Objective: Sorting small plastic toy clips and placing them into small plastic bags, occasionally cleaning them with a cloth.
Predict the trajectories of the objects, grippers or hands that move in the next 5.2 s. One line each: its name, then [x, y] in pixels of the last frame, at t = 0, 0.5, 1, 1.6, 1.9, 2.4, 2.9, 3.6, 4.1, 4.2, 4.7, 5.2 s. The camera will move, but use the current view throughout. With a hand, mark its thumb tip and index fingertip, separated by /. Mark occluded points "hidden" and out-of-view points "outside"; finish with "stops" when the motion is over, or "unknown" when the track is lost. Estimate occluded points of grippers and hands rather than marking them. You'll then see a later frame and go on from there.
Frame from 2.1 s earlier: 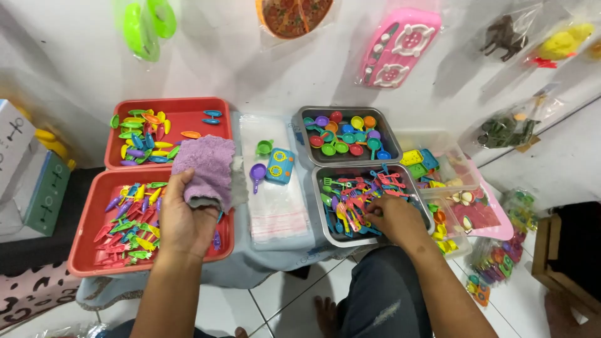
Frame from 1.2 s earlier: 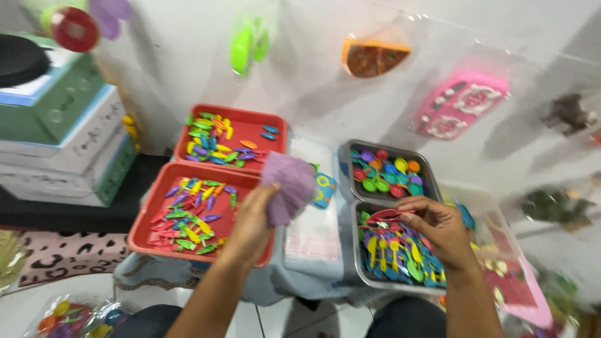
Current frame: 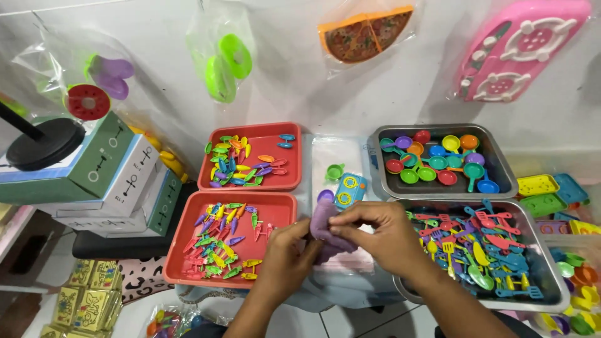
purple cleaning cloth: [328, 230] [331, 245] [322, 245] [319, 245] [323, 239] [320, 229] [312, 237] [294, 223] [297, 232] [297, 232] [305, 236] [315, 248]
red toy utensil set: hidden hidden [350, 252] [344, 253] [345, 223] [344, 203] [331, 220] [337, 196] [324, 198] [328, 199] [330, 200] [347, 227]
left hand: [318, 246]/[323, 236] [323, 249]/[330, 240] [319, 238]/[320, 222] [313, 233]/[318, 226] [320, 238]/[318, 213] [312, 224]/[321, 216] [309, 234]/[319, 224] [279, 215]/[298, 211] [297, 224]/[301, 216] [297, 222]/[301, 221] [305, 227]/[312, 219] [327, 247]/[329, 239]
right hand: [336, 233]/[333, 223] [332, 229]/[323, 220] [337, 231]/[328, 210] [339, 230]/[333, 227] [344, 218]/[340, 217] [364, 199]/[361, 196] [346, 221]/[341, 221] [355, 206]/[351, 206] [332, 231]/[329, 231] [330, 232]/[329, 235] [340, 222]/[338, 199] [343, 224]/[342, 213]

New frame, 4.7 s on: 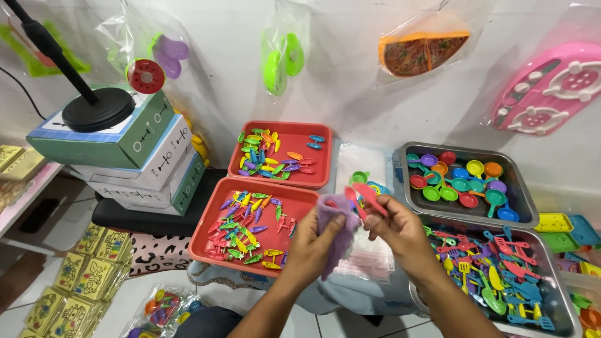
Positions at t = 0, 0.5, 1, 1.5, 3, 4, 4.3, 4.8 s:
purple cleaning cloth: [337, 230] [345, 243] [346, 240] [356, 239] [362, 251] [345, 252] [338, 245] [343, 249]
red toy utensil set: [362, 200] [378, 227] [378, 238] [379, 216] [360, 215] [347, 218] [344, 218] [356, 216]
left hand: [339, 220]/[346, 214] [358, 243]/[359, 236] [355, 241]/[357, 238] [357, 232]/[367, 233] [359, 237]/[362, 232] [359, 238]/[351, 226] [346, 227]/[350, 216] [351, 232]/[347, 222]
right hand: [370, 222]/[369, 201] [374, 224]/[374, 214] [370, 221]/[369, 221] [391, 206]/[386, 198] [373, 219]/[376, 214] [365, 225]/[363, 217] [370, 221]/[361, 214] [373, 220]/[375, 201]

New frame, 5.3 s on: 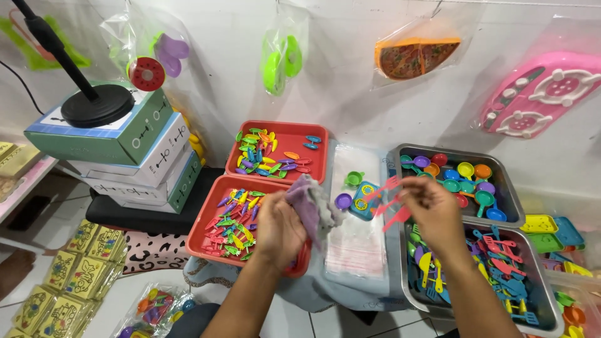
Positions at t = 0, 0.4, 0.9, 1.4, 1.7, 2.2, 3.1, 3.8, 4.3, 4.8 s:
purple cleaning cloth: [313, 208] [322, 219] [356, 239] [391, 223] [422, 187] [415, 194] [370, 205] [371, 212] [373, 216] [359, 209]
red toy utensil set: [388, 204] [361, 221] stops
purple plastic toy clip: hidden hidden hidden hidden hidden [285, 139] [359, 192] [363, 203] stops
left hand: [283, 185]/[306, 180] [309, 209]/[315, 193] [344, 225]/[356, 210] [365, 225]/[356, 226] [289, 162]/[288, 159] [289, 145]/[283, 145] [362, 205]/[365, 191] [363, 207]/[372, 204] [363, 211]/[371, 208] [353, 207]/[359, 203]
right hand: [401, 195]/[401, 182] [369, 201]/[373, 185] [361, 224]/[356, 214] [391, 219]/[386, 210] [429, 185]/[424, 179] [420, 190]/[415, 184] [380, 208]/[377, 188] [374, 211]/[372, 196] [381, 205]/[378, 205] [368, 215]/[362, 197]

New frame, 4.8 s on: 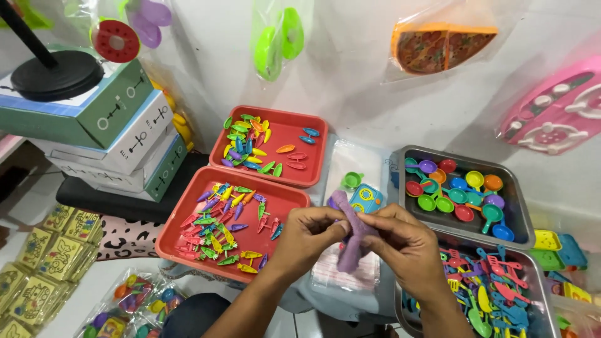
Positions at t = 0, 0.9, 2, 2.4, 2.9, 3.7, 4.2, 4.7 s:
purple cleaning cloth: [352, 233] [379, 217] [368, 242] [366, 238] [364, 243] [410, 229] [384, 246] [391, 249]
purple plastic toy clip: [356, 224] [355, 217] [375, 215] [376, 214] [364, 219] [353, 223] [360, 238] [371, 244]
left hand: [345, 229]/[354, 226] [351, 223]/[356, 214] [348, 230]/[369, 218] [343, 229]/[370, 220] [346, 232]/[354, 221] [349, 219]/[356, 194] [357, 230]/[363, 210] [366, 235]/[373, 216]
right hand: [362, 241]/[358, 219] [399, 212]/[393, 199] [366, 233]/[378, 215] [364, 235]/[376, 212] [368, 233]/[368, 220] [397, 226]/[402, 218] [365, 246]/[367, 223] [372, 245]/[373, 227]

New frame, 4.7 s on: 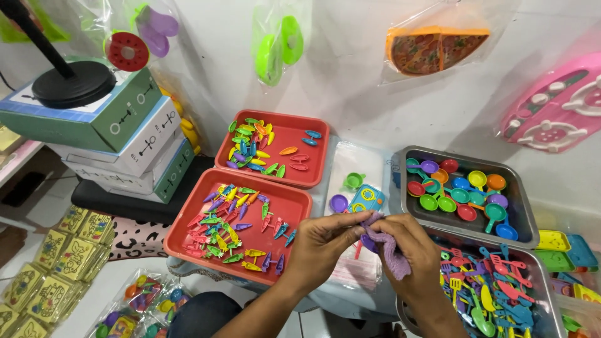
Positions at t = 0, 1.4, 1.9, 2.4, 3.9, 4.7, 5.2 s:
purple cleaning cloth: [389, 247] [422, 209] [427, 208] [423, 204] [389, 217] [360, 225] [353, 232]
purple plastic toy clip: [368, 241] [342, 231] stops
left hand: [364, 233]/[370, 214] [457, 269]/[452, 260] unknown
right hand: [371, 244]/[371, 226] [411, 199]/[423, 197] [420, 195]/[428, 203] [426, 197]/[426, 192] [388, 217]/[384, 206] [378, 230]/[368, 204] [360, 225]/[362, 212]

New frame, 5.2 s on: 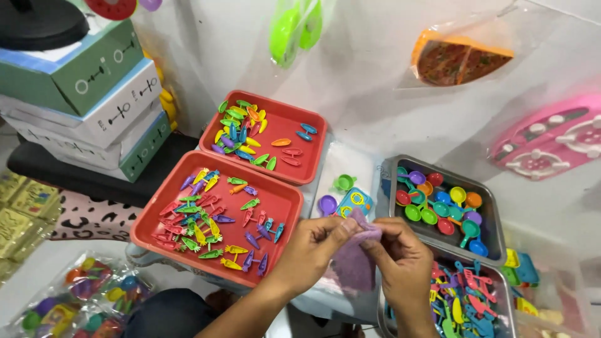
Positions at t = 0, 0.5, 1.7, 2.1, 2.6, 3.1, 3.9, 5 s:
purple cleaning cloth: [355, 251] [350, 240] [396, 229] [378, 236] [374, 244] [369, 256] [366, 254] [367, 246]
yellow plastic toy clip: hidden [343, 233] [361, 221] [352, 209] [375, 224] [376, 222] [369, 228] [360, 229]
left hand: [351, 228]/[362, 238] [339, 218]/[356, 230] [350, 229]/[355, 210] [342, 221]/[335, 199] [363, 244]/[362, 211] [362, 247]/[373, 235] [357, 237]/[362, 233] [359, 236]/[356, 230]
right hand: [363, 243]/[367, 230] [362, 241]/[363, 217] [426, 216]/[417, 200] [403, 226]/[392, 214] [387, 236]/[389, 222] [375, 235]/[378, 225] [373, 241]/[376, 237] [374, 233]/[369, 227]

